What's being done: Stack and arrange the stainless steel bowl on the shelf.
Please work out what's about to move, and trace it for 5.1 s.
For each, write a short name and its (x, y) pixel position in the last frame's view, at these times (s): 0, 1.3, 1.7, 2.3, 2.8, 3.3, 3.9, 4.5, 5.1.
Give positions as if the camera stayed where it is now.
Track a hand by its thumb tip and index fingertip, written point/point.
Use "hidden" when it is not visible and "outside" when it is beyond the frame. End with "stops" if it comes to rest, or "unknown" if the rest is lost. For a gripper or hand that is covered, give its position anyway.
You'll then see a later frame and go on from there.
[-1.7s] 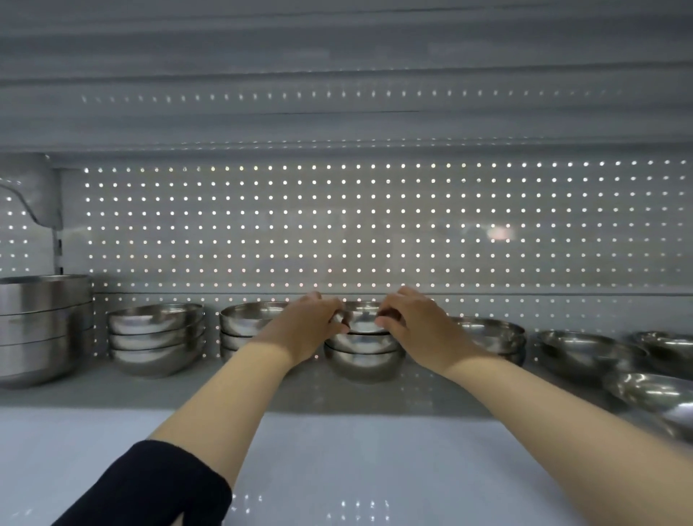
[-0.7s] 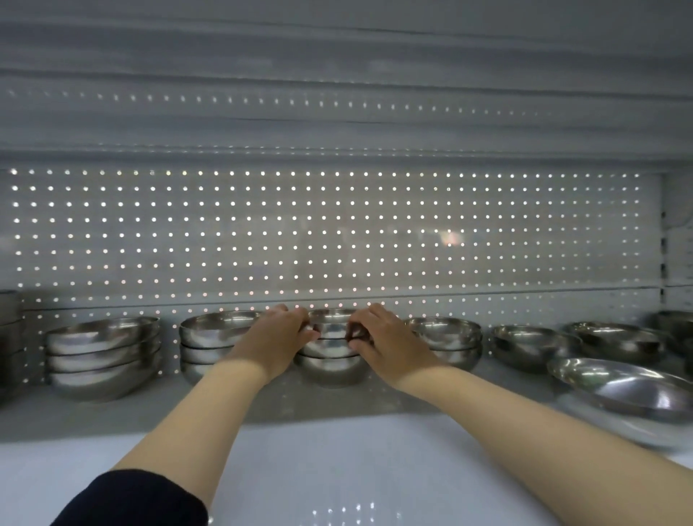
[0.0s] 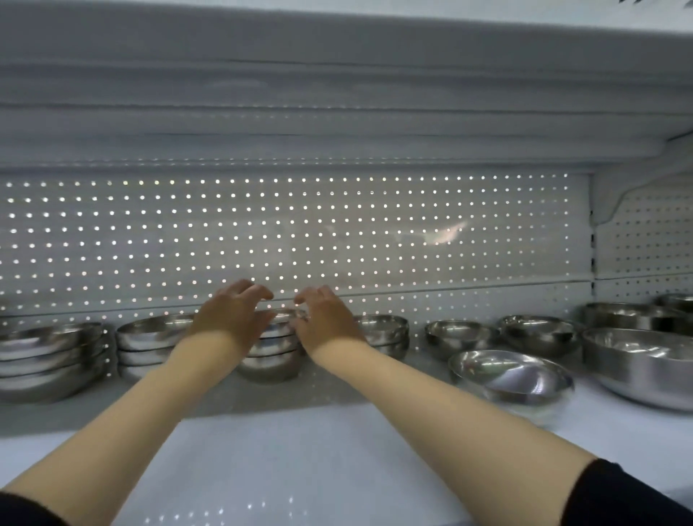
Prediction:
shallow steel bowl: (511, 384) (484, 386) (412, 295) (364, 303) (364, 317) (361, 317) (366, 313) (363, 315) (374, 314)
left hand: (271, 303)/(270, 286) (476, 406)/(463, 391) (405, 310)/(409, 293) (362, 315)/(354, 305) (360, 323)/(349, 318) (358, 321)/(346, 313) (366, 325)/(353, 306) (368, 322)/(354, 311) (397, 325)/(398, 318)
right hand: (296, 309)/(296, 293) (510, 390)/(527, 400) (438, 295)/(441, 307) (391, 306)/(395, 310) (393, 315)/(392, 315) (390, 321)/(386, 313) (390, 327)/(386, 320) (391, 330)/(385, 311) (416, 320)/(401, 303)

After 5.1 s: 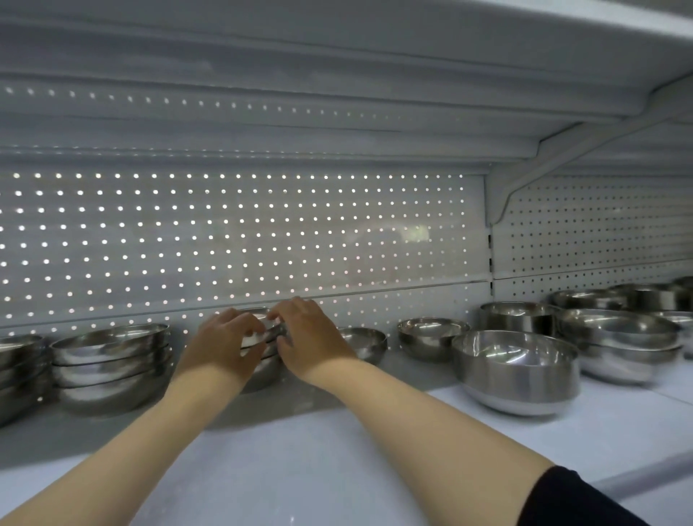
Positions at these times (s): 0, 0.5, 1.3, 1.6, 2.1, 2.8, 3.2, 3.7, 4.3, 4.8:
shallow steel bowl: (258, 324) (240, 327) stops
large deep steel bowl: (515, 370) (515, 370) (515, 370) (515, 370) (517, 371) (501, 331) (560, 303) outside outside outside
left hand: (259, 338)/(262, 330) (350, 353)/(364, 363) (456, 341)/(475, 337) (403, 338)/(419, 334) (502, 383)/(499, 355) (506, 355)/(469, 331) (580, 319)/(537, 302) outside outside outside
right hand: (282, 331)/(269, 313) (360, 305)/(336, 285) (479, 293)/(457, 278) (478, 282)/(464, 267) (484, 294)/(479, 293) (536, 332)/(551, 342) (617, 310)/(613, 310) outside outside outside

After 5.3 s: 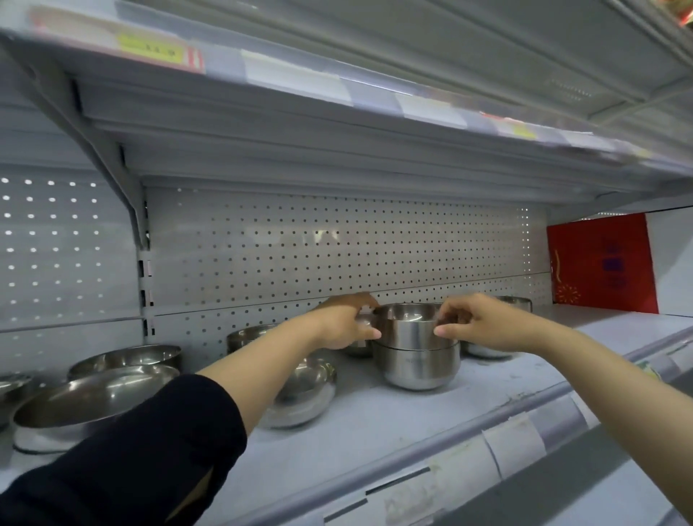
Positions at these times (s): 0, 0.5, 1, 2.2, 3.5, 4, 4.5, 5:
pair of nested steel bowls: (89, 410) (89, 410) (88, 428) outside outside stops
left hand: (383, 329)/(381, 307) (69, 387)/(76, 367) (41, 465)/(46, 398) outside outside outside outside (41, 334)/(61, 320)
right hand: (432, 331)/(437, 331) (169, 349)/(170, 332) (99, 459)/(138, 422) outside outside outside outside (91, 338)/(87, 324)

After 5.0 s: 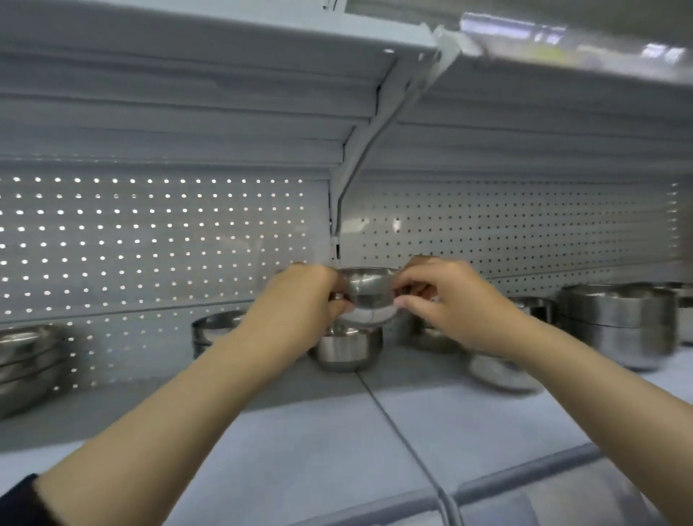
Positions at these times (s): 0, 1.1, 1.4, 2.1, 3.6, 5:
shallow steel bowl: (367, 295) (510, 340) (507, 339) (443, 261) (434, 293) (435, 294)
shallow steel bowl: (504, 371) (504, 371) (519, 373) (449, 285) (438, 312) (439, 311)
left hand: (352, 297)/(355, 288) (509, 349)/(494, 341) (511, 376)/(486, 361) (443, 286)/(422, 283) (434, 327)/(418, 305) (440, 345)/(411, 296)
right hand: (392, 301)/(380, 290) (548, 347)/(545, 344) (557, 361)/(542, 338) (475, 275)/(470, 236) (457, 306)/(456, 273) (458, 312)/(457, 276)

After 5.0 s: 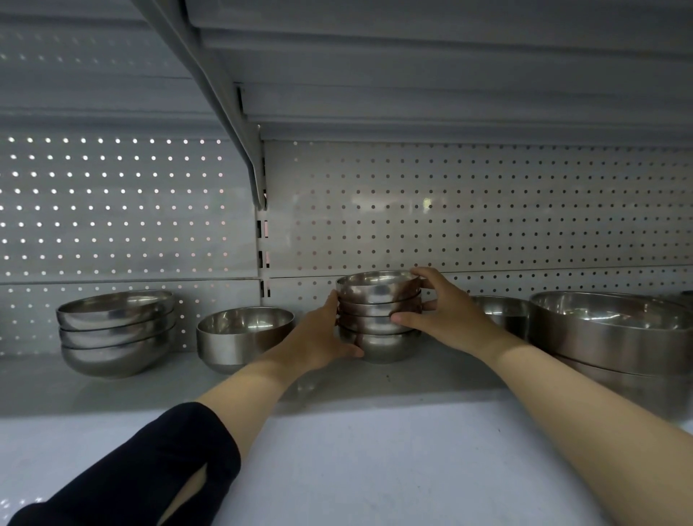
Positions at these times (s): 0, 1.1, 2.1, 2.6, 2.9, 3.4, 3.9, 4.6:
large deep steel bowl: (614, 331) (614, 331) (614, 331) (614, 331) (614, 331) (614, 331) (616, 346) (607, 346)
large deep steel bowl: (628, 390) (628, 390) (628, 390) (628, 390) (628, 390) (628, 390) (625, 400) (610, 399)
large deep steel bowl: (245, 337) (237, 338) (303, 256) (647, 255) outside outside (673, 292) (634, 291)
left hand: (367, 353)/(348, 287) (211, 363)/(230, 318) (286, 290)/(287, 257) (542, 272)/(541, 242) (560, 291)/(541, 274) (522, 284)/(553, 247) (522, 339)/(546, 342) (561, 388)/(573, 317)
right hand: (389, 315)/(405, 267) (346, 288)/(346, 245) (353, 282)/(344, 260) outside/(662, 264) outside outside/(671, 290) outside outside/(633, 301)

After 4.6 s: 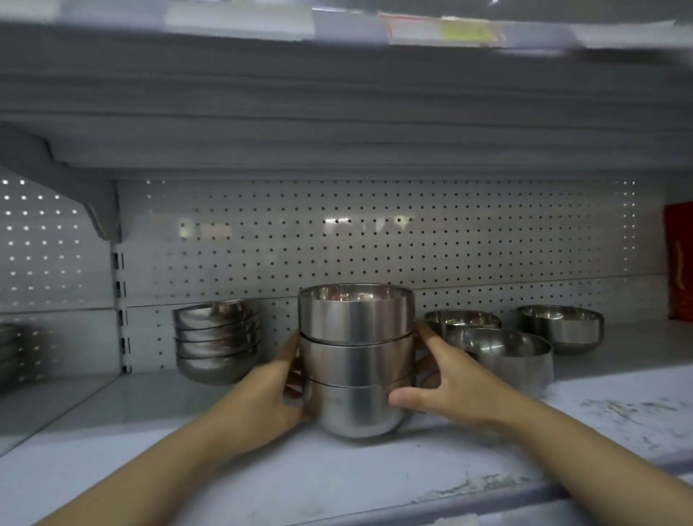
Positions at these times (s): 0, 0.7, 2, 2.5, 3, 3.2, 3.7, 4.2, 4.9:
large deep steel bowl: (356, 362) (260, 357) (130, 385) stops
large deep steel bowl: (356, 410) (260, 408) (132, 438) stops
large deep steel bowl: (356, 313) (262, 308) (127, 331) stops
medium deep steel bowl: (314, 342) (314, 342) (314, 342) (341, 341) (333, 343) (334, 343) (336, 341) (411, 287) (492, 328)
left hand: (321, 402)/(326, 337) (214, 399)/(222, 345) outside/(5, 329) (320, 329)/(322, 292) (322, 345)/(329, 340) (326, 348)/(327, 337) (330, 354)/(327, 328) (398, 294)/(390, 264) (496, 334)/(466, 312)
right hand: (382, 399)/(387, 321) (275, 402)/(288, 335) (202, 388)/(219, 327) (344, 338)/(329, 305) (354, 340)/(329, 325) (351, 339)/(338, 331) (350, 341)/(342, 337) (435, 290)/(435, 292) (515, 329)/(501, 316)

